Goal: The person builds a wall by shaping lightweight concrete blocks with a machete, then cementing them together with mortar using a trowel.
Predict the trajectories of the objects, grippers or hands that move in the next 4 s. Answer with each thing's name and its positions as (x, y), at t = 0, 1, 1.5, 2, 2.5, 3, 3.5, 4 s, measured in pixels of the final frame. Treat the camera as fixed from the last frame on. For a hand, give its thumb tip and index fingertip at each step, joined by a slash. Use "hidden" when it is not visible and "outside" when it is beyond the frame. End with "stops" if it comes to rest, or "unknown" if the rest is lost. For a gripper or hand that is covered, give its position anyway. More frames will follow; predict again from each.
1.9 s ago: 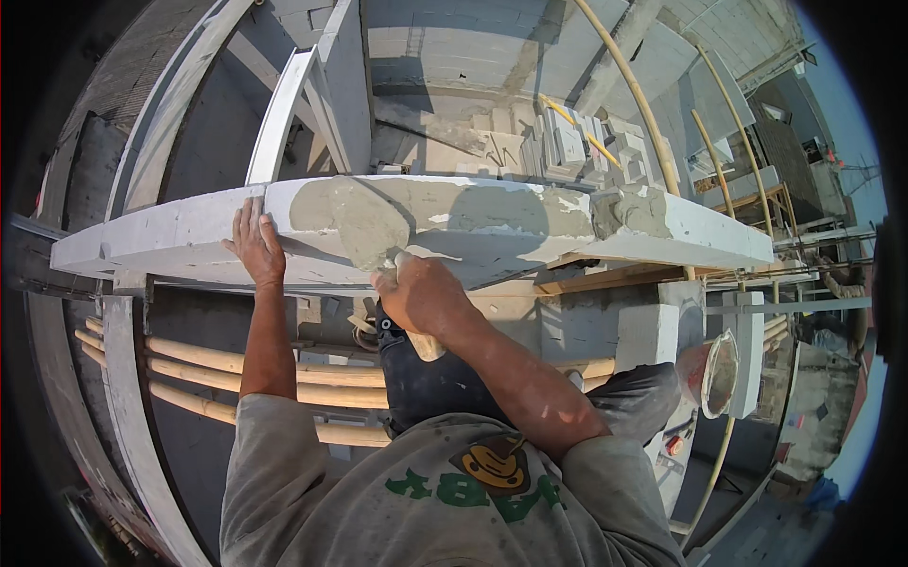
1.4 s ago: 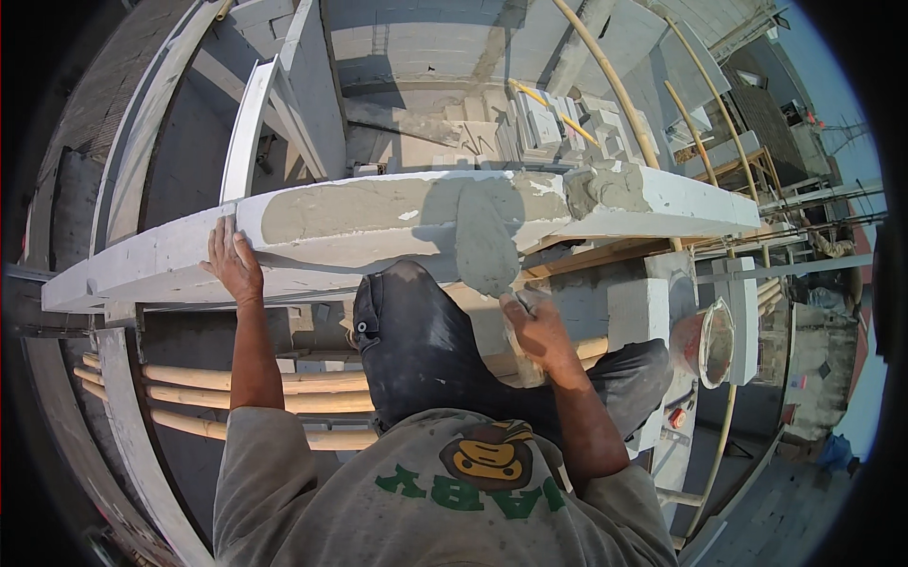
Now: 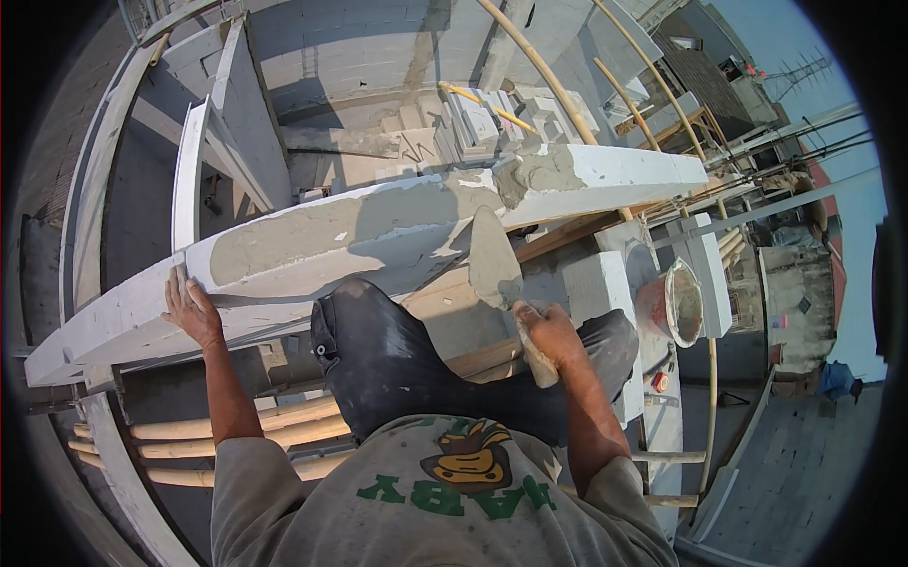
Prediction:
mortar trowel with wooden handle: (501, 286) (521, 308) (513, 237) (522, 219) (559, 217) (581, 212) (602, 203) (608, 208)
right hand: (521, 304)/(522, 319) (531, 339)/(539, 345) (480, 284)/(507, 274) (489, 273)/(521, 262) (526, 263)/(551, 256) (612, 227)/(595, 244) (623, 212)/(608, 226) (604, 247)/(595, 255)

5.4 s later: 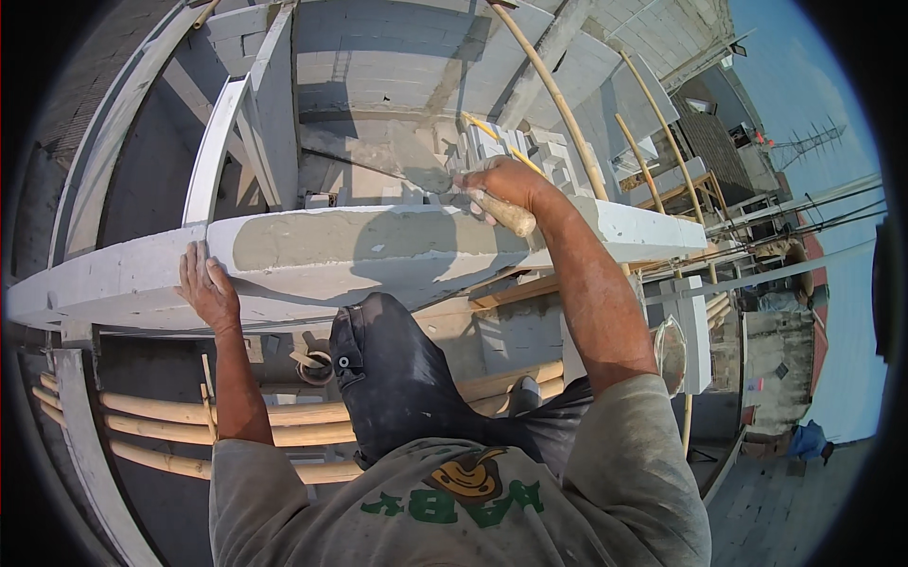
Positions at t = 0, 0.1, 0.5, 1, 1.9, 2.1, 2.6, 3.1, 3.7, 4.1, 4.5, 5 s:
mortar trowel with wooden handle: (443, 177) (480, 191) (505, 279) (449, 285) (518, 330) (624, 317) (682, 388) (664, 381) stops
notched white concrete block: (575, 347) (575, 347) (575, 347) (575, 347) (575, 347) (575, 347) (575, 347) (575, 347) (575, 347) (573, 384) stops
right hand: (460, 186)/(473, 205) (492, 203)/(505, 218) (521, 300)/(524, 306) (481, 320)/(485, 319) (554, 377)/(553, 370) (641, 369)/(644, 360) (690, 404)/(693, 404) (666, 236)/(664, 229) (590, 495)/(583, 493) (567, 487)/(561, 475) (564, 487)/(557, 477) (560, 483)/(550, 476)

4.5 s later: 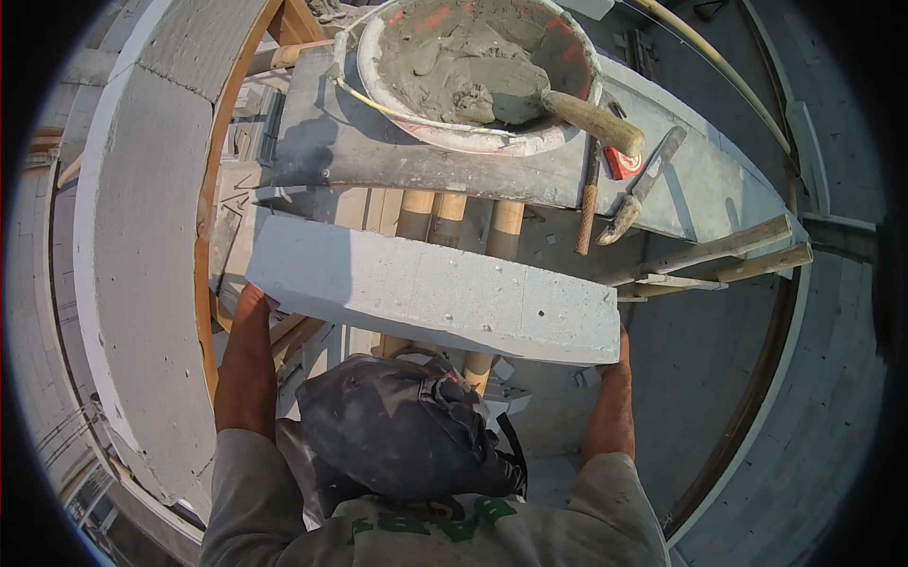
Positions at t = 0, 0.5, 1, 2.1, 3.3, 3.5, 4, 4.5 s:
notched white concrete block: (437, 291) (425, 294) (420, 300) (376, 308) (244, 566) outside outside outside
left hand: (285, 252)/(300, 235) (276, 275)/(299, 274) (271, 314)/(290, 307) (299, 321)/(271, 251) outside/(235, 556) outside outside outside
right hand: (616, 314)/(597, 308) (610, 304)/(593, 301) (624, 294)/(601, 292) (568, 316)/(577, 237) (277, 407)/(154, 367) (185, 500)/(100, 462) unknown

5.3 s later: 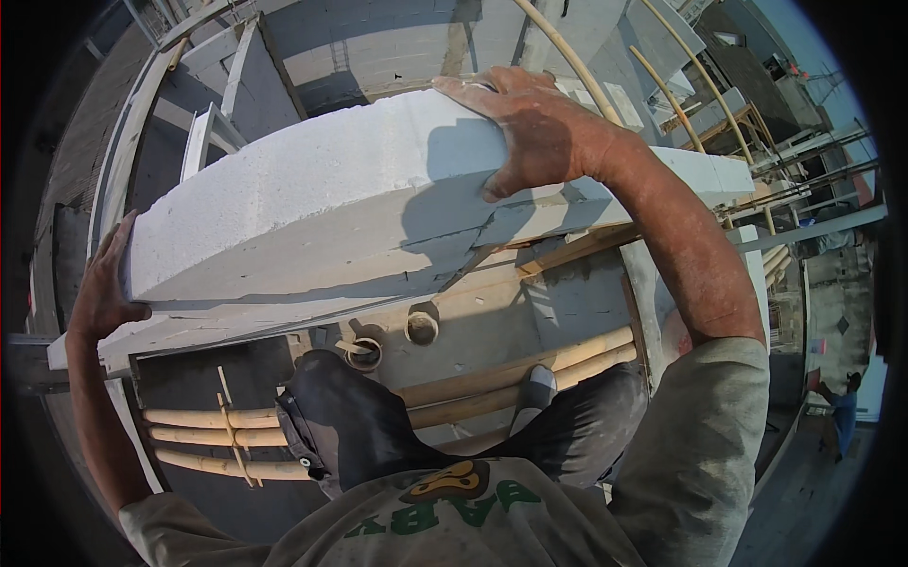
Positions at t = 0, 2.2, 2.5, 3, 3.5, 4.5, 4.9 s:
notched white concrete block: (319, 206) (268, 233) (248, 226) (246, 222) (246, 219) (257, 208) (219, 245)
left hand: (135, 320)/(131, 214) (144, 290)/(154, 268) (152, 282)/(161, 252) (163, 273)/(176, 245) (165, 270)/(181, 244) (187, 281)/(178, 247) (229, 314)/(199, 244)
right hand: (498, 186)/(455, 88) (484, 212)/(476, 79) (490, 204)/(495, 75) (489, 203)/(493, 75) (493, 202)/(495, 73) (335, 257)/(318, 76) (178, 297)/(142, 204)

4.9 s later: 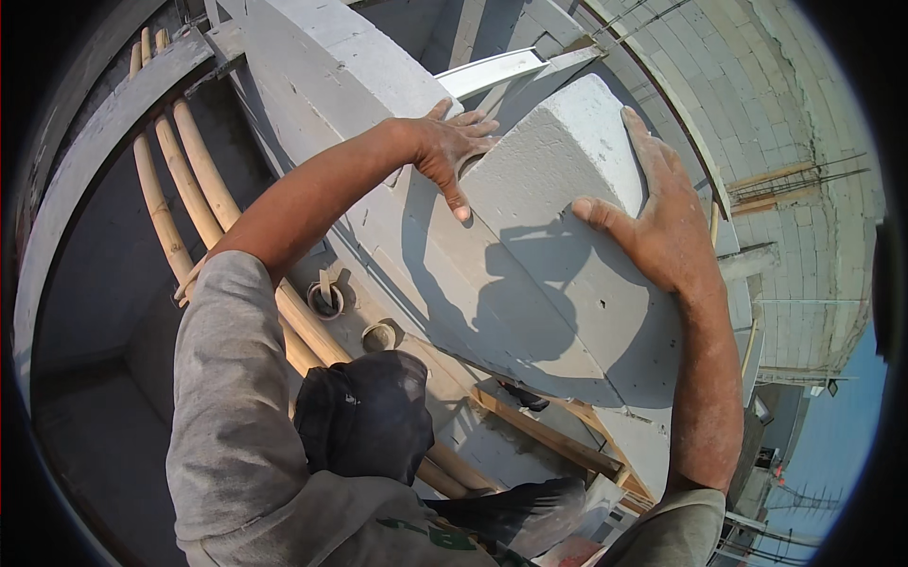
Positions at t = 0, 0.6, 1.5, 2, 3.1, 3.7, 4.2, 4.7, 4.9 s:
notched white concrete block: (582, 227) (586, 226) (583, 231) (598, 255) (639, 310) (641, 310) (638, 310) (637, 308) (646, 315)
left hand: (449, 229)/(492, 145) (449, 230)/(500, 146) (442, 225)/(485, 149) (430, 208)/(462, 149) (427, 190)/(438, 149) (409, 182)/(421, 152) (416, 185)/(431, 154) (409, 182)/(424, 145) (419, 188)/(424, 153)
right hand: (562, 216)/(632, 123) (573, 212)/(633, 126) (561, 197)/(625, 120) (762, 397)/(789, 361) (722, 429)/(721, 407) (721, 432)/(719, 411) stops

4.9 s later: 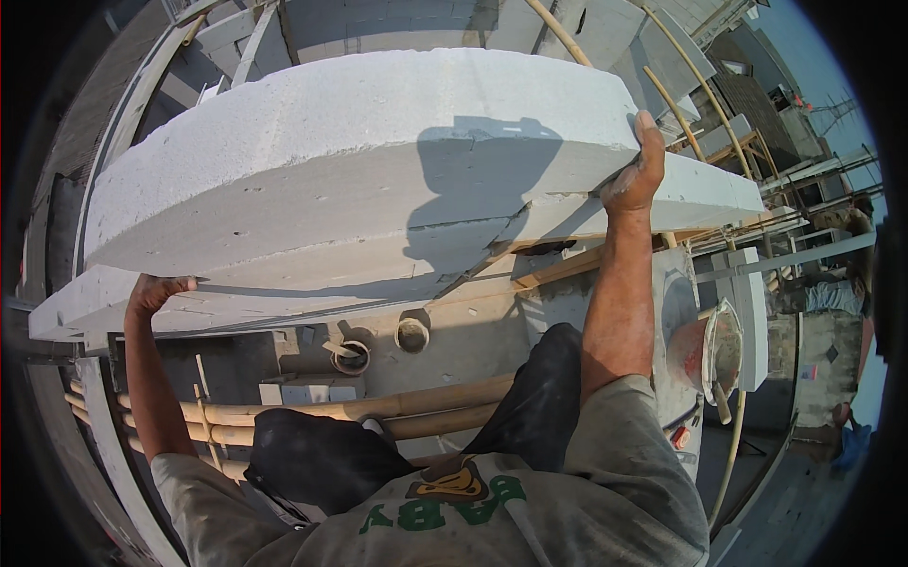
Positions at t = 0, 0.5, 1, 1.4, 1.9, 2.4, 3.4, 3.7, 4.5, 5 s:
notched white concrete block: (362, 149) (460, 141) (503, 127) (531, 131) (451, 106) (497, 117) (643, 162) stops
machete: hidden (678, 454) (678, 454) (678, 454) (678, 454) (678, 454) (678, 454) (660, 453) (649, 523) (641, 471)
left hand: (194, 292)/(185, 266) (118, 239)/(72, 223) (490, 68)/(395, 42) (511, 77)/(433, 12) (439, 60)/(334, 18) (475, 160)/(382, 38) unknown
right hand: (642, 118)/(623, 103) (634, 116)/(591, 88) (723, 244)/(690, 206) (636, 303)/(626, 293) (561, 341)/(555, 338) (553, 347)/(549, 344) (654, 438)/(654, 443) (639, 449)/(633, 462) (630, 549)/(625, 553) (643, 535)/(643, 529)

